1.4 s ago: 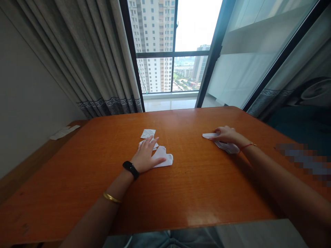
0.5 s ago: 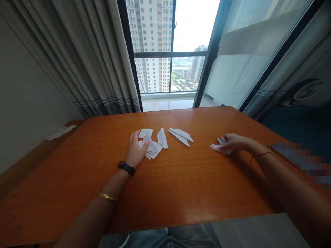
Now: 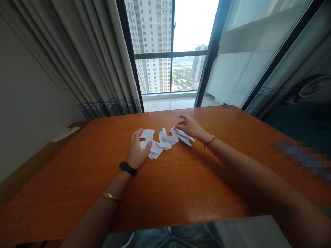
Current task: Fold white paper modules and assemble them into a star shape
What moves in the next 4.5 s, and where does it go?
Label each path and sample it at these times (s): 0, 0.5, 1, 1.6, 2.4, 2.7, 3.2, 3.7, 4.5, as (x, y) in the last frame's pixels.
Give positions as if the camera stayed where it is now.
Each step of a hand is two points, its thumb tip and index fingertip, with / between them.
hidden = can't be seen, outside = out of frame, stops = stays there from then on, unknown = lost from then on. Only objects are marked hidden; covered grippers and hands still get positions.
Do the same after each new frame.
pile of folded white paper modules: (155, 147) (150, 142) (148, 141) (152, 141) (118, 129) stops
left hand: (151, 141)/(146, 130) (155, 154)/(151, 134) (141, 133)/(140, 128) (151, 140)/(138, 118) (136, 126)/(127, 119) (158, 140)/(156, 132) (170, 167)/(170, 169) (171, 173)/(171, 175) (173, 175)/(171, 177)
right hand: (177, 127)/(180, 119) (159, 147)/(154, 135) (160, 134)/(156, 130) (173, 144)/(172, 139) (180, 156)/(176, 153) (178, 157)/(175, 155) (174, 168)/(181, 170) (174, 173)/(178, 176) (175, 174)/(179, 177)

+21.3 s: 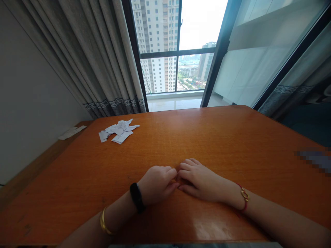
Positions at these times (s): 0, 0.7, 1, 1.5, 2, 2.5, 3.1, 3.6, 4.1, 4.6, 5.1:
pile of folded white paper modules: (119, 131) (119, 131) (122, 130) (155, 142) (166, 152) (167, 152) (167, 143) (160, 145) (167, 147) stops
winged white paper module: hidden hidden hidden hidden hidden hidden hidden hidden (170, 132) (169, 127) (169, 125)
pair of folded white paper modules: (107, 133) (107, 133) (107, 133) (107, 133) (119, 128) (158, 143) hidden hidden hidden hidden hidden
left hand: (177, 185)/(173, 183) (160, 151)/(158, 145) (130, 122)/(116, 120) (165, 143)/(160, 135) (130, 122)/(122, 123) (164, 159)/(161, 140) (162, 158)/(157, 138) (150, 138)/(150, 132) (150, 132)/(148, 130) (153, 133)/(147, 126) (145, 127)/(149, 131)
right hand: (180, 186)/(181, 184) (180, 189)/(180, 185) (179, 188)/(181, 185) (179, 184)/(178, 182) (179, 176)/(177, 174) (178, 174)/(174, 165) (184, 153)/(181, 147) (168, 140)/(166, 134) (169, 133)/(165, 132) (176, 124)/(175, 124) (180, 124)/(179, 122)

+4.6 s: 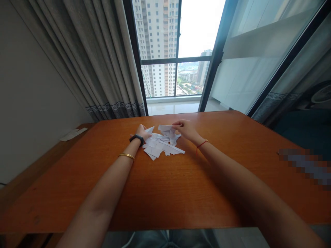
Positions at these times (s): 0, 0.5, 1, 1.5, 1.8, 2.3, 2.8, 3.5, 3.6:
winged white paper module: (167, 130) (167, 128) (169, 118) (157, 140) (155, 139) (154, 141) (149, 142) (140, 138) (141, 139)
triangular white paper module: (148, 131) (146, 134) (155, 140) hidden hidden hidden hidden hidden hidden
left hand: (152, 135)/(147, 129) (145, 129)/(149, 133) (156, 142)/(158, 139) (158, 145)/(151, 135) (155, 145)/(154, 137) (161, 146)/(158, 138) (155, 147)/(155, 143) (147, 142)/(145, 141) (148, 142)/(146, 141)
right hand: (173, 127)/(172, 127) (177, 127)/(175, 125) (178, 123)/(178, 120) (169, 152)/(161, 147) (167, 154)/(159, 148) (163, 157)/(156, 155) (169, 149)/(166, 148) (171, 153)/(173, 149) (171, 149)/(172, 146)

